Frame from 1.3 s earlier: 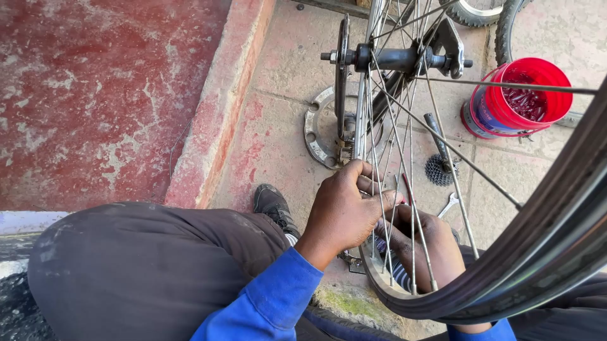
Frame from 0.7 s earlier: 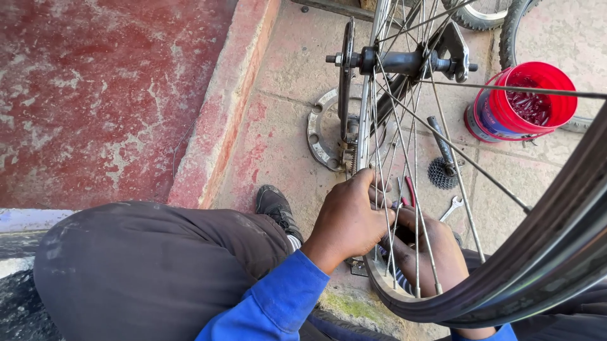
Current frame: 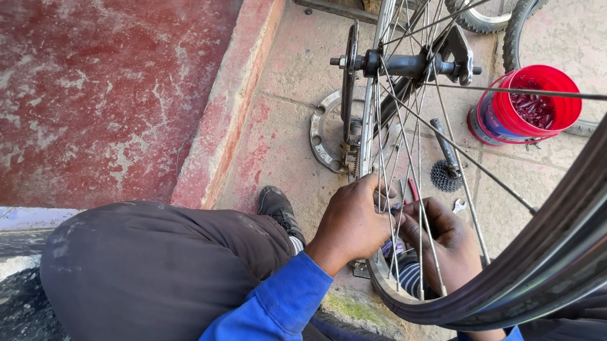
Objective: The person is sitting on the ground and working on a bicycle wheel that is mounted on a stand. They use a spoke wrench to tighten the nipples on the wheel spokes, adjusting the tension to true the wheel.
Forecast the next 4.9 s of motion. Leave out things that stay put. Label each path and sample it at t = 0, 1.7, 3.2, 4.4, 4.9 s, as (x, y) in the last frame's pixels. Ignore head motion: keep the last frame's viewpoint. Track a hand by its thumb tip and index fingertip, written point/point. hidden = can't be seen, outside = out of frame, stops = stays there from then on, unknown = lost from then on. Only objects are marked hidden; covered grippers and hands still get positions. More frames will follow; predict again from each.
left hand: (395, 219)/(388, 199) (391, 200)/(382, 199) (397, 199)/(383, 196) (395, 206)/(376, 222) (408, 198)/(373, 196)

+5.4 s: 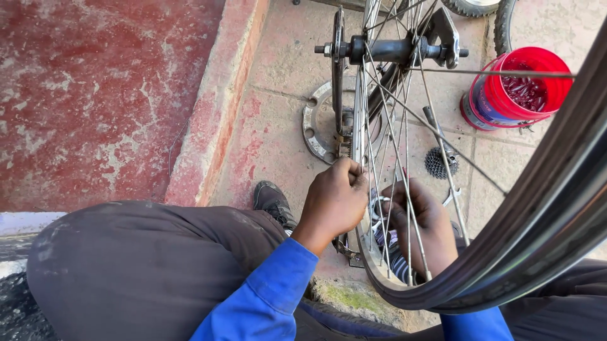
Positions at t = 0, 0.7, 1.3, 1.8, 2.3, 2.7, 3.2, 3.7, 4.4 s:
small metal spoke wrench: (381, 203) (378, 210) (374, 215) stops
left hand: (364, 180)/(360, 181) (372, 186)/(373, 183) (373, 184)/(373, 182) (375, 184)/(376, 183) (375, 182)/(374, 182) stops
right hand: (386, 206)/(386, 199) (379, 214)/(380, 199) (371, 218)/(370, 216) (383, 232)/(368, 222) (371, 219)/(375, 215) (375, 218)/(367, 212) (375, 221)/(370, 208) (376, 220)/(374, 196) (382, 221)/(371, 205)

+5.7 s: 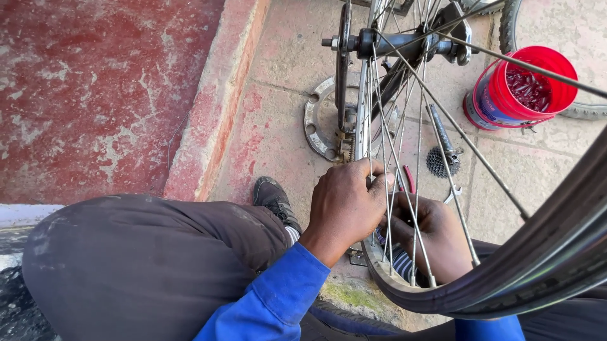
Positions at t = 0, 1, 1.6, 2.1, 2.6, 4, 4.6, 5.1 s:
left hand: (382, 177)/(383, 185) (385, 183)/(365, 214) (389, 172)/(367, 203) (385, 176)/(370, 196) (375, 164)/(372, 177) (385, 194)/(373, 197) (399, 181)/(410, 208) (361, 123)/(359, 148)
right hand: (385, 222)/(385, 228) (384, 228)/(392, 228) (381, 213)/(385, 216) (381, 213)/(374, 212) (390, 198)/(391, 196) (386, 215)/(384, 198) (411, 197)/(408, 188) (403, 196)/(405, 202)

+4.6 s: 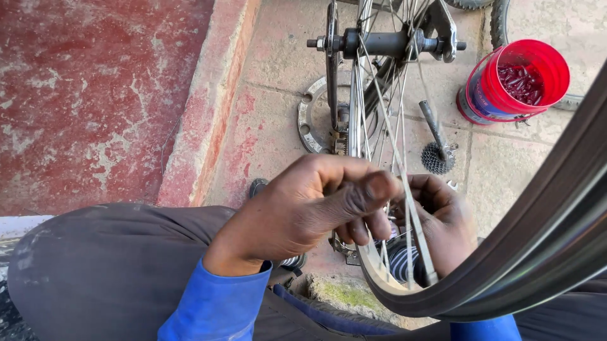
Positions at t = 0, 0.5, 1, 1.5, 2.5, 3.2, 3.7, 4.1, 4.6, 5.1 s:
small metal spoke wrench: hidden hidden (386, 212) (383, 213) (376, 214) (380, 215) (399, 198) (403, 204) (408, 211) (412, 217)
left hand: (378, 185)/(396, 210) (345, 124)/(346, 148) (346, 120)/(355, 163) (351, 122)/(364, 158) (362, 161)/(359, 174) (364, 162)/(357, 174) (357, 148)/(358, 183) (330, 112)/(354, 164) (346, 120)/(357, 154) (354, 127)/(359, 156)
right hand: (402, 196)/(399, 186) (394, 194)/(396, 201) (384, 220)/(391, 211) (383, 219)/(399, 226) (381, 216)/(388, 223) (383, 221)/(391, 222) (390, 202)/(389, 200) (399, 201)/(396, 200) (409, 208)/(407, 208) (405, 225)/(398, 210)

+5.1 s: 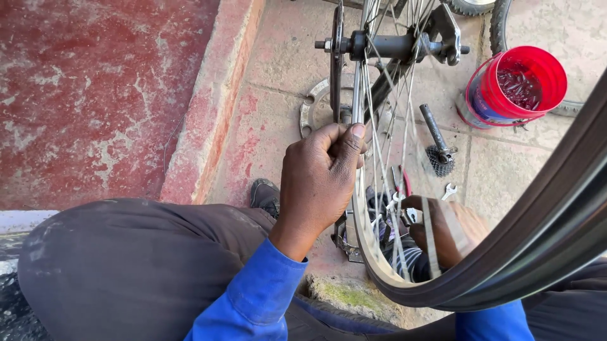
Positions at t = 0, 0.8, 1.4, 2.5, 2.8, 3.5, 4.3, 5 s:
small metal spoke wrench: (412, 216) (393, 222) (392, 223) (407, 210) (411, 206) (410, 206) (410, 211) (410, 211)
left hand: (359, 125)/(362, 154) (366, 134)/(359, 152) (366, 134)/(360, 154) (361, 174)/(355, 167) (362, 173)/(356, 167) (361, 173)/(357, 169) (368, 151)/(353, 193) (344, 127)/(353, 147)
right hand: (405, 224)/(398, 209) (390, 227)/(405, 234) (396, 231)/(396, 222) (402, 208)/(407, 217) (403, 214)/(403, 205) (395, 220)/(399, 203) (415, 185)/(423, 190) (412, 181)/(416, 192)

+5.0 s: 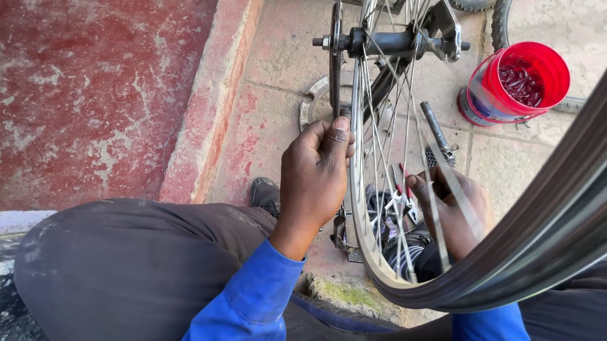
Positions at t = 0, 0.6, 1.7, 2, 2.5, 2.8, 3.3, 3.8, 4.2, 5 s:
spoked bicycle wheel: (441, 147) (443, 144) (442, 146) (441, 145) (438, 143) (429, 143) (435, 147) (435, 146) (438, 146) (444, 146)
left hand: (343, 125)/(353, 145) (349, 129)/(351, 146) (360, 125)/(369, 161) (352, 115)/(372, 144) (355, 134)/(361, 160) (357, 139)/(368, 166) (352, 132)/(381, 170) (336, 126)/(353, 147) (367, 153)/(365, 153) (350, 134)/(353, 150)
right hand: (413, 179)/(417, 191) (407, 204)/(414, 219) (407, 170)/(415, 201) (399, 172)/(408, 202) (401, 173)/(408, 197) (401, 173)/(410, 196) (403, 185)/(405, 196) (392, 180)/(400, 204) (395, 184)/(398, 202) (394, 186)/(400, 206)

